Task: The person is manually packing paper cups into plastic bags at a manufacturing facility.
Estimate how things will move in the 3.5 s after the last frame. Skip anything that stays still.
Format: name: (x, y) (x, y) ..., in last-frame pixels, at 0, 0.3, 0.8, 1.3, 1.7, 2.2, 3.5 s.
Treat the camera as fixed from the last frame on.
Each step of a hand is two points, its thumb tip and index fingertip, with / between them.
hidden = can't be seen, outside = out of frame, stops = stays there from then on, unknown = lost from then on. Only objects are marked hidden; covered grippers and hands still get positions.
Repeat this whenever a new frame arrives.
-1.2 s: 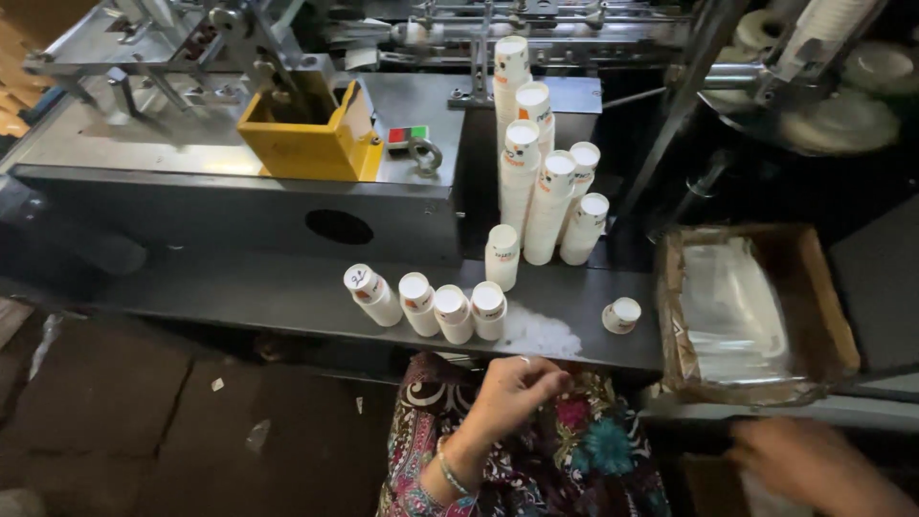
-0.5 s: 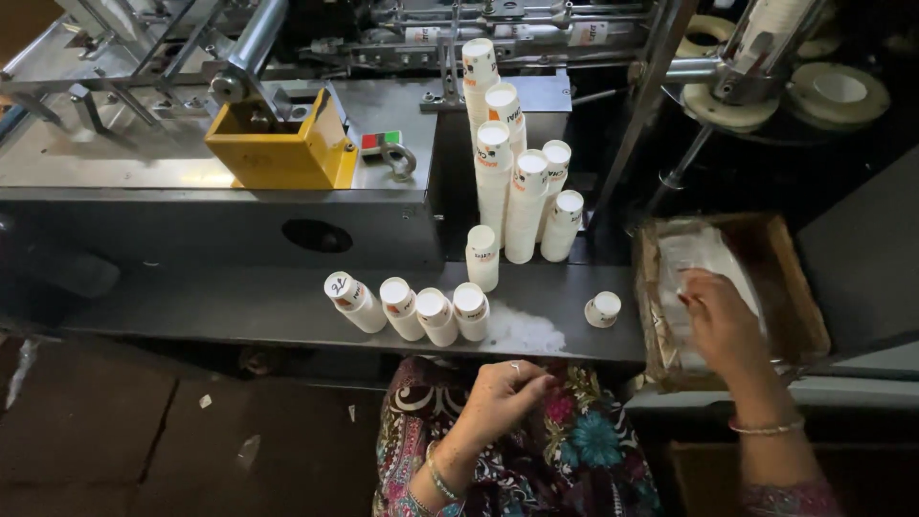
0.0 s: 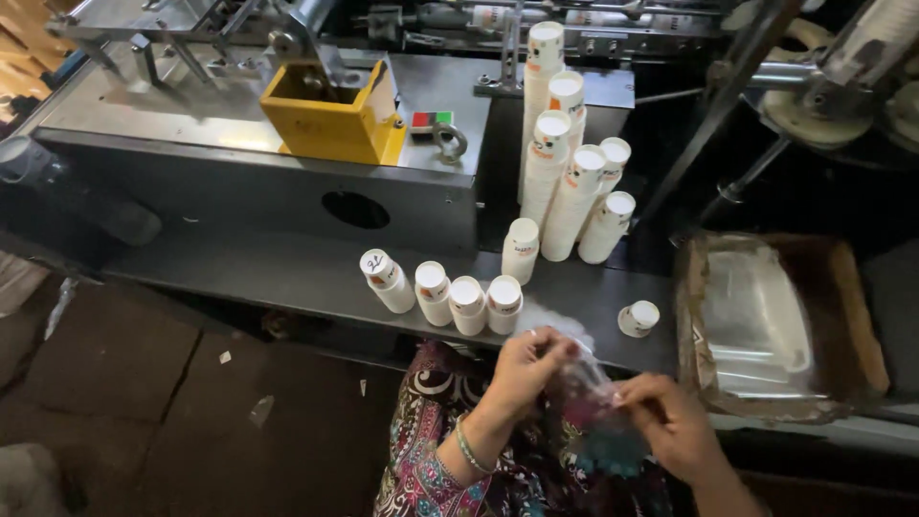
clear plastic bag: (582, 382) (591, 449) (589, 457) (575, 445) (574, 455) (609, 333) (572, 391)
short stack of white paper cups: (606, 227) (605, 233) (535, 319) (535, 316) (535, 316) (535, 316) (569, 387)
left hand: (570, 354)/(578, 357) (578, 394)/(572, 396) (575, 426)/(580, 420) (562, 396)/(567, 365) (564, 402)/(555, 405) (522, 330)/(527, 325) (540, 359)/(542, 356)
right hand: (628, 407)/(630, 400) (614, 239)/(628, 221) (552, 325)/(563, 304) (593, 411)/(589, 405) (572, 390)/(573, 387) (554, 287)/(554, 287) (571, 333)/(575, 328)

